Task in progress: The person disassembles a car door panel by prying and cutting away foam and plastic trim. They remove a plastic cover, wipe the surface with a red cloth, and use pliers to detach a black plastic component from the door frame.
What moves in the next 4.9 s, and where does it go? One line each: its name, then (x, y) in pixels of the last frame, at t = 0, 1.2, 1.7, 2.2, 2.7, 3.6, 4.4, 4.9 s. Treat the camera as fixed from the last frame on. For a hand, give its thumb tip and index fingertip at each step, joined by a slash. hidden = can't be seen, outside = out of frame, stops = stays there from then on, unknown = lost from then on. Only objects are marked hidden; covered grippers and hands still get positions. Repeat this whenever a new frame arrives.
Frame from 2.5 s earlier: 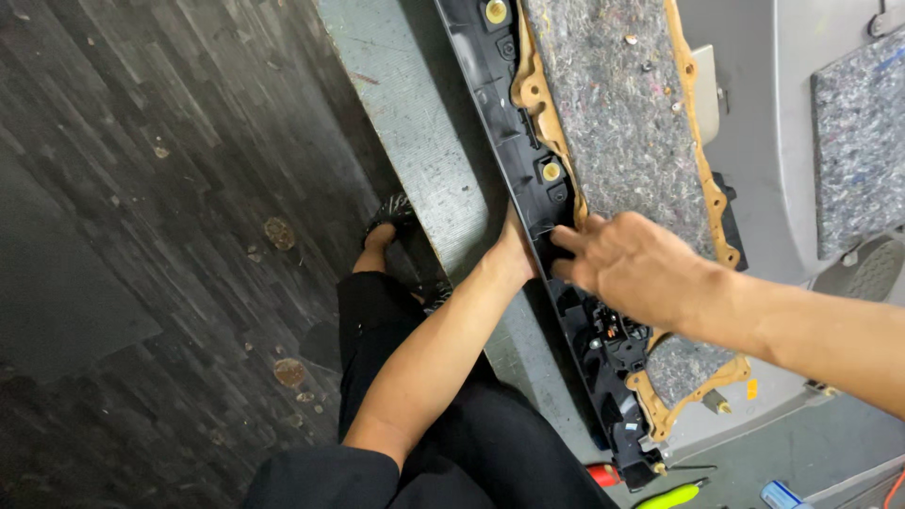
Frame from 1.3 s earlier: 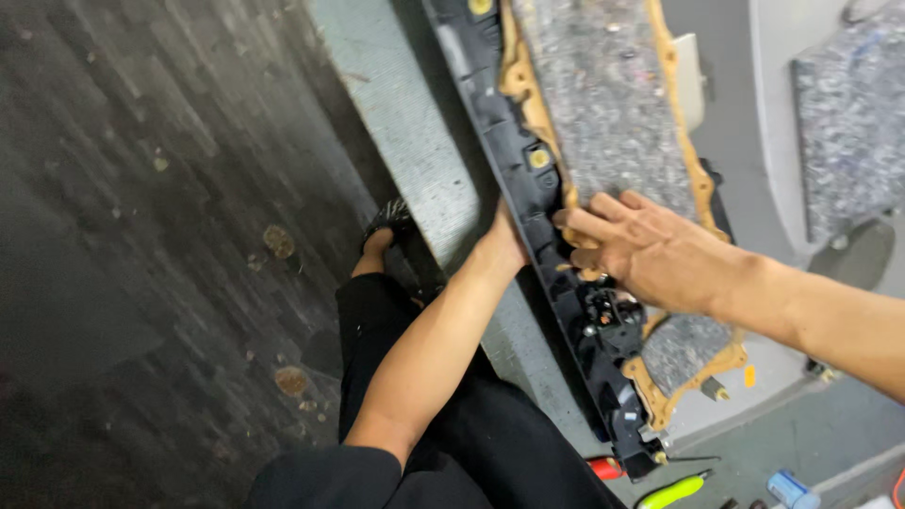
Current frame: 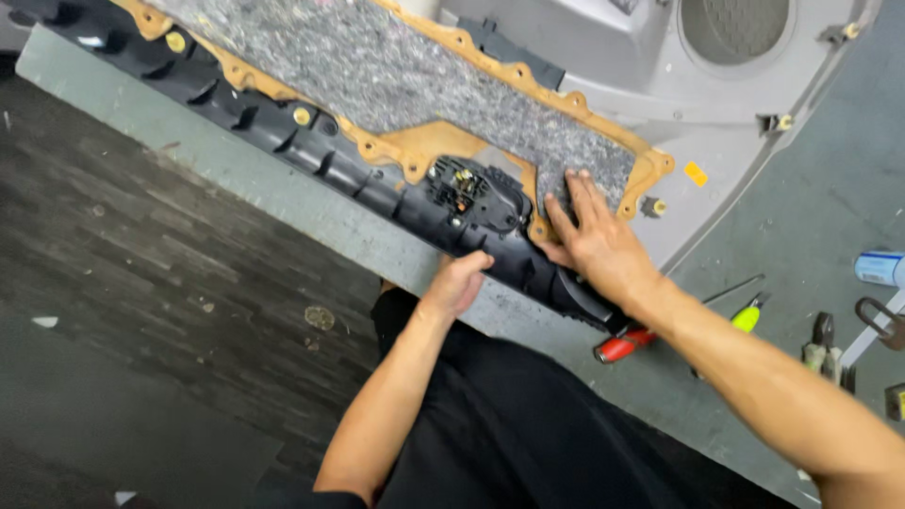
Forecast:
grey trim insert with tan, felt-lined back: (375, 82) (377, 40) (379, 11) (427, 38) (426, 54) (384, 67) (485, 105) (612, 152)
left hand: (488, 258)/(491, 224) (483, 244)/(495, 220) (474, 243)/(484, 211) (485, 234)/(491, 203) (441, 250)/(441, 232) outside outside outside
right hand: (545, 245)/(550, 189) (598, 141)/(618, 131) (599, 105)/(606, 92) (628, 71)/(648, 83) (632, 65)/(654, 91) (584, 209)/(625, 186) (306, 16)/(329, 4) (381, 111)/(406, 92)

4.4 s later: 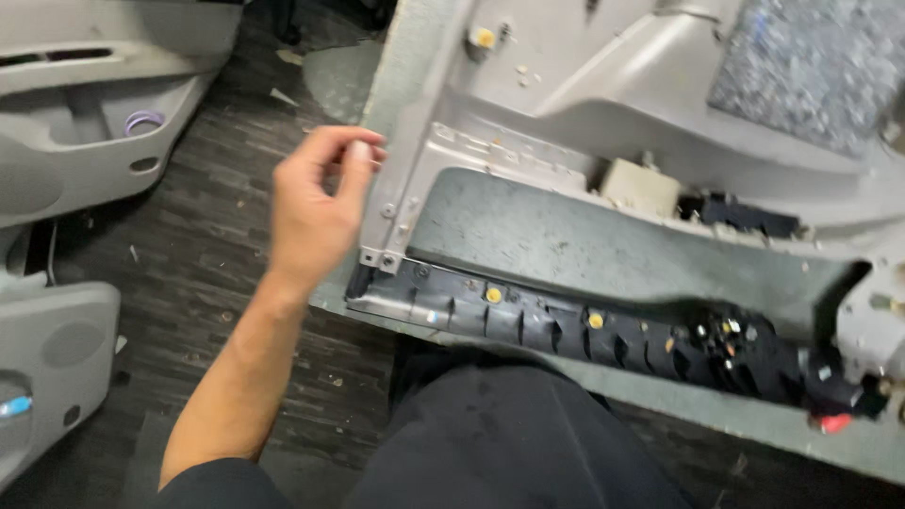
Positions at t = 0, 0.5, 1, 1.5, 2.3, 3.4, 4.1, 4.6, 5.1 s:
grey trim insert with tan, felt-lined back: (820, 364) outside outside outside (766, 206) (853, 280) (827, 332) (766, 289) (749, 230)
left hand: (365, 147)/(377, 142) (578, 289)/(587, 276) (788, 387)/(790, 366) outside (719, 318)/(708, 260) (740, 316)/(696, 264) (784, 443)/(780, 418) (743, 416)/(736, 389) (779, 363)/(757, 341)
right hand: (632, 310)/(612, 266) (709, 372)/(698, 328) (874, 414)/(853, 370) outside (882, 352)/(849, 326) outside (821, 483)/(835, 452) (821, 424)/(821, 396) outside

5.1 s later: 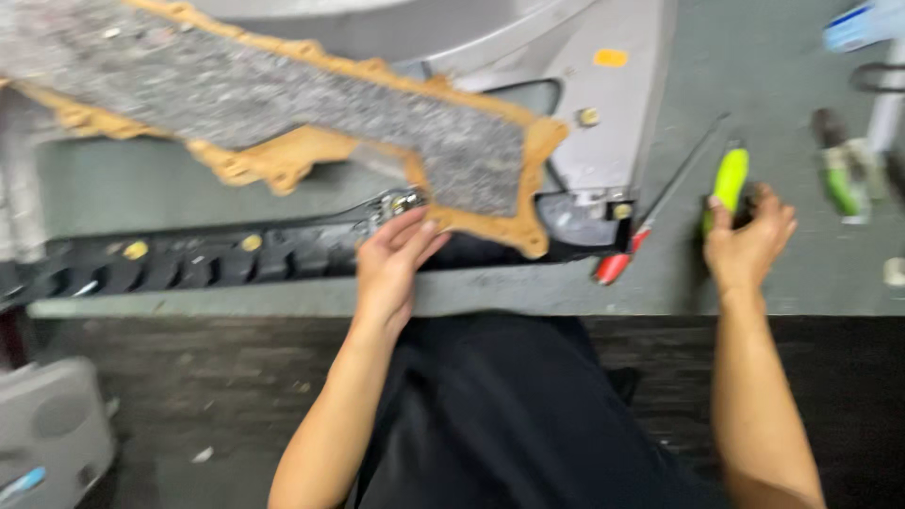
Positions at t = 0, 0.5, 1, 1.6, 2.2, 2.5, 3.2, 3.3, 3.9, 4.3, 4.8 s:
grey trim insert with tan, felt-lined back: (262, 99) (255, 84) (243, 94) (236, 90) (241, 92) (246, 94) (243, 86) (234, 92) (224, 97) (219, 90) (212, 74)
lime green utility knife: (728, 187) (628, 226) (470, 272) (457, 263) (453, 255) (463, 238) (474, 225) (475, 215) (576, 252) (555, 239) (567, 220)
left hand: (430, 230)/(428, 215) (446, 222)/(455, 212) (439, 225)/(457, 221) (436, 227)/(444, 223) (434, 227)/(438, 223) (435, 227)/(438, 225) (437, 230)/(440, 227) (442, 233)/(447, 230) (439, 229)/(456, 240) (407, 182)/(409, 169) (439, 103)/(405, 55)
right hand: (718, 213)/(754, 200) (629, 255)/(637, 233) (474, 282)/(484, 249) (463, 273)/(477, 246) (462, 266)/(476, 242) (476, 254)/(481, 223) (486, 236)/(496, 211) (485, 236)/(494, 216) (550, 250)/(567, 253) (532, 248)/(545, 254) (542, 231)/(559, 224)

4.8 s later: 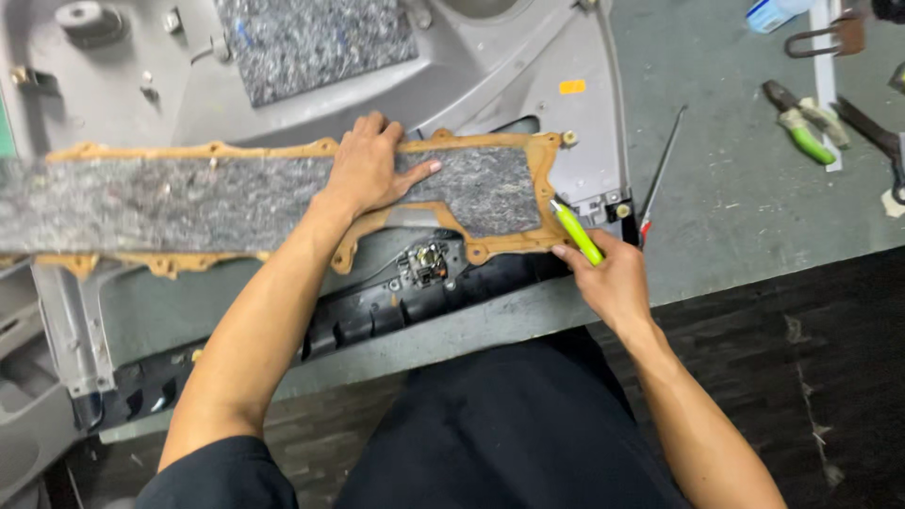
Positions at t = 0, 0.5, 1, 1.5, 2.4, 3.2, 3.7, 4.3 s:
grey trim insert with tan, felt-lined back: (254, 202) (297, 273) (311, 303) (362, 270) (357, 275) stops
lime green utility knife: (577, 233) (581, 160) (546, 227) (532, 240) (492, 246) (501, 240) (508, 236) (522, 220)
left hand: (437, 171)/(399, 142) (403, 166)/(349, 164) (392, 188)/(359, 164) (512, 146)/(509, 111) (533, 173)/(521, 157) (529, 172)/(519, 156) (527, 172)/(517, 153) (534, 163)/(521, 151)
right hand: (558, 250)/(572, 240) (563, 178)/(576, 156) (534, 237)/(550, 212) (518, 244)/(532, 220) (481, 250)/(501, 229) (489, 247)/(503, 219) (494, 247)/(506, 218) (508, 239)/(512, 205)

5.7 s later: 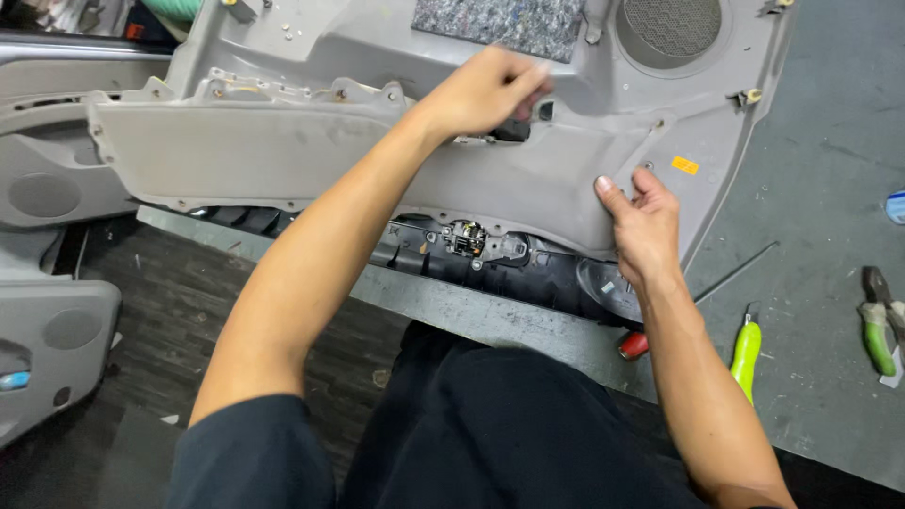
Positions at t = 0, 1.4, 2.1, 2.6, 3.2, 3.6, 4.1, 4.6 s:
grey trim insert with tan, felt-lined back: (361, 163) (362, 167) (364, 168) (362, 166) (361, 169) (366, 170) (375, 184) (367, 180)
left hand: (546, 71)/(544, 95) (542, 136)/(548, 139) (550, 141)/(554, 128) (548, 134)/(547, 137) (539, 138)/(550, 130) (540, 144)/(547, 130) (530, 205)/(525, 154) (538, 266)/(526, 216)
right hand: (596, 186)/(600, 178) (600, 213)/(608, 196) (601, 212)/(609, 192) (599, 210)/(607, 193) (599, 209)/(606, 193) (600, 208)/(605, 191) (607, 206)/(603, 196) (607, 206)/(602, 193)

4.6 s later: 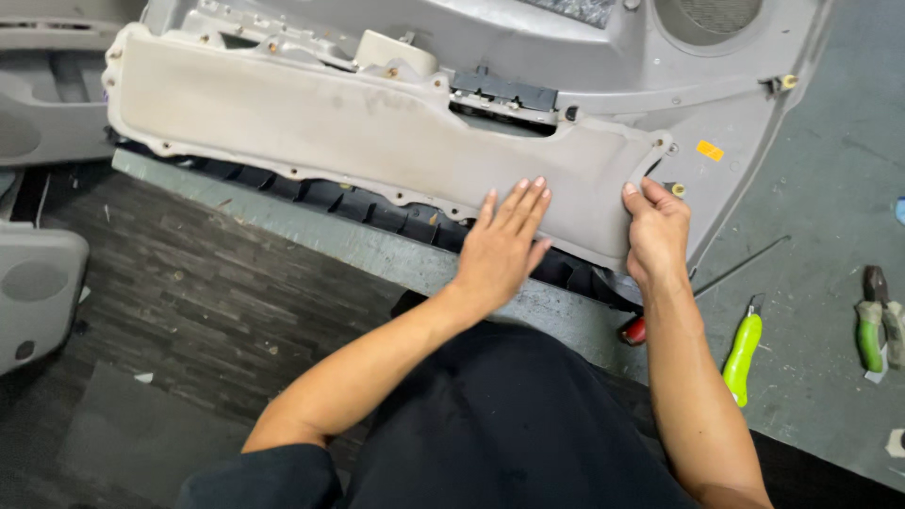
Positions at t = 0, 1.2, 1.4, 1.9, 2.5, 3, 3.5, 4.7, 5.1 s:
grey trim insert with tan, felt-lined back: (375, 137) (369, 138) (368, 133) (366, 131) (352, 121) (341, 97) (356, 86) (386, 140) (384, 130)
left hand: (549, 244)/(542, 191) (502, 222)/(498, 217) (499, 214)/(497, 211) (501, 204)/(496, 200) (509, 201)/(509, 181) (519, 131)/(523, 122) (539, 133)/(533, 127) (444, 206)/(414, 145) (432, 192)/(430, 160)
right hand: (627, 187)/(621, 174) (618, 190)/(630, 176) (619, 199)/(632, 178) (544, 239)/(542, 203) (565, 201)/(566, 183) (608, 162)/(611, 126) (637, 150)/(634, 126) (621, 251)/(616, 224) (516, 223)/(507, 190)

